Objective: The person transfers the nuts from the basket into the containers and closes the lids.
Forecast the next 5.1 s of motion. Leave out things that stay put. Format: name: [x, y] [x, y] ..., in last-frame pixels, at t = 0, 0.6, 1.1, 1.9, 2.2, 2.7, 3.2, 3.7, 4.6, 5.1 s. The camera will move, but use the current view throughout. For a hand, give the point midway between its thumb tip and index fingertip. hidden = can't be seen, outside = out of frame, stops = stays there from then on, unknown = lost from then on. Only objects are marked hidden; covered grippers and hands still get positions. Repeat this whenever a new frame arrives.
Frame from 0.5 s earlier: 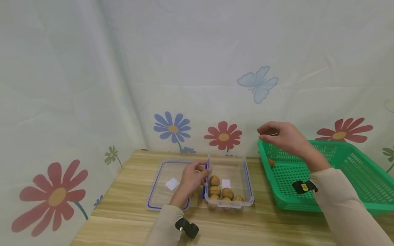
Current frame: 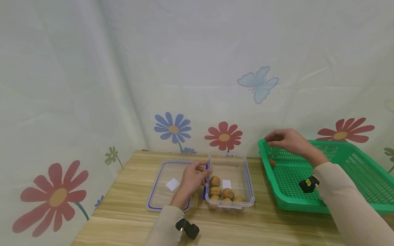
brown walnut: [272, 163] [272, 163] [272, 163] [273, 164] [272, 158] [271, 147] [265, 140] [252, 145] [234, 162] [228, 170]
right hand: [260, 142] [263, 150] [263, 156] [265, 163] [265, 156] [265, 147] [258, 139] [246, 144] [229, 160] [223, 168]

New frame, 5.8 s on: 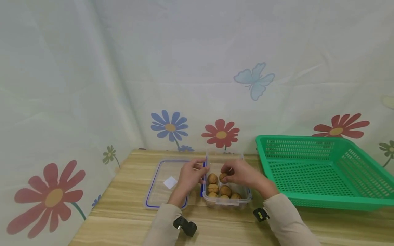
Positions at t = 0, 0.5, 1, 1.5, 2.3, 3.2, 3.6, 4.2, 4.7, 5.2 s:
clear plastic lid with blue seal: [169, 183] [169, 183] [169, 183] [169, 183] [169, 183] [169, 183] [169, 183] [170, 183] [166, 182] [162, 176]
left hand: [203, 162] [203, 162] [203, 162] [203, 162] [195, 156] [157, 154] [154, 158] [156, 169] [150, 174] [146, 167]
right hand: [217, 176] [218, 178] [217, 178] [218, 177] [212, 164] [180, 159] [177, 166] [178, 174] [178, 176] [179, 170]

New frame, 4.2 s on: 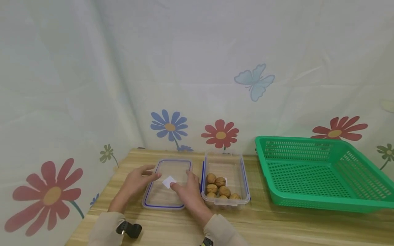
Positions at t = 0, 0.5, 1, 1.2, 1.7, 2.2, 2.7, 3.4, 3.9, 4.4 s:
clear plastic lid with blue seal: [169, 182] [165, 182] [161, 176] [163, 174] [176, 168] [199, 164] [214, 162] [222, 160] [222, 153] [223, 144]
left hand: [155, 169] [149, 173] [145, 167] [145, 165] [156, 159] [177, 154] [192, 151] [196, 151] [198, 151] [199, 151]
right hand: [177, 174] [177, 176] [178, 170] [181, 169] [196, 163] [217, 159] [232, 156] [238, 154] [240, 151] [238, 151]

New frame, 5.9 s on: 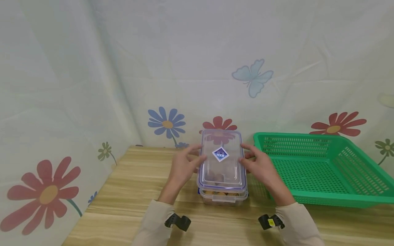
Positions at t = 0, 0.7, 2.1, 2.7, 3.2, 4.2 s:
clear plastic lid with blue seal: [222, 159] [222, 166] [219, 170] [215, 171] [213, 171] [211, 171]
clear plastic container with blue latches: [223, 181] [223, 181] [219, 181] [215, 180] [213, 180] [211, 180]
left hand: [201, 150] [200, 156] [197, 162] [194, 162] [193, 163] [191, 164]
right hand: [235, 151] [234, 157] [231, 161] [228, 163] stops

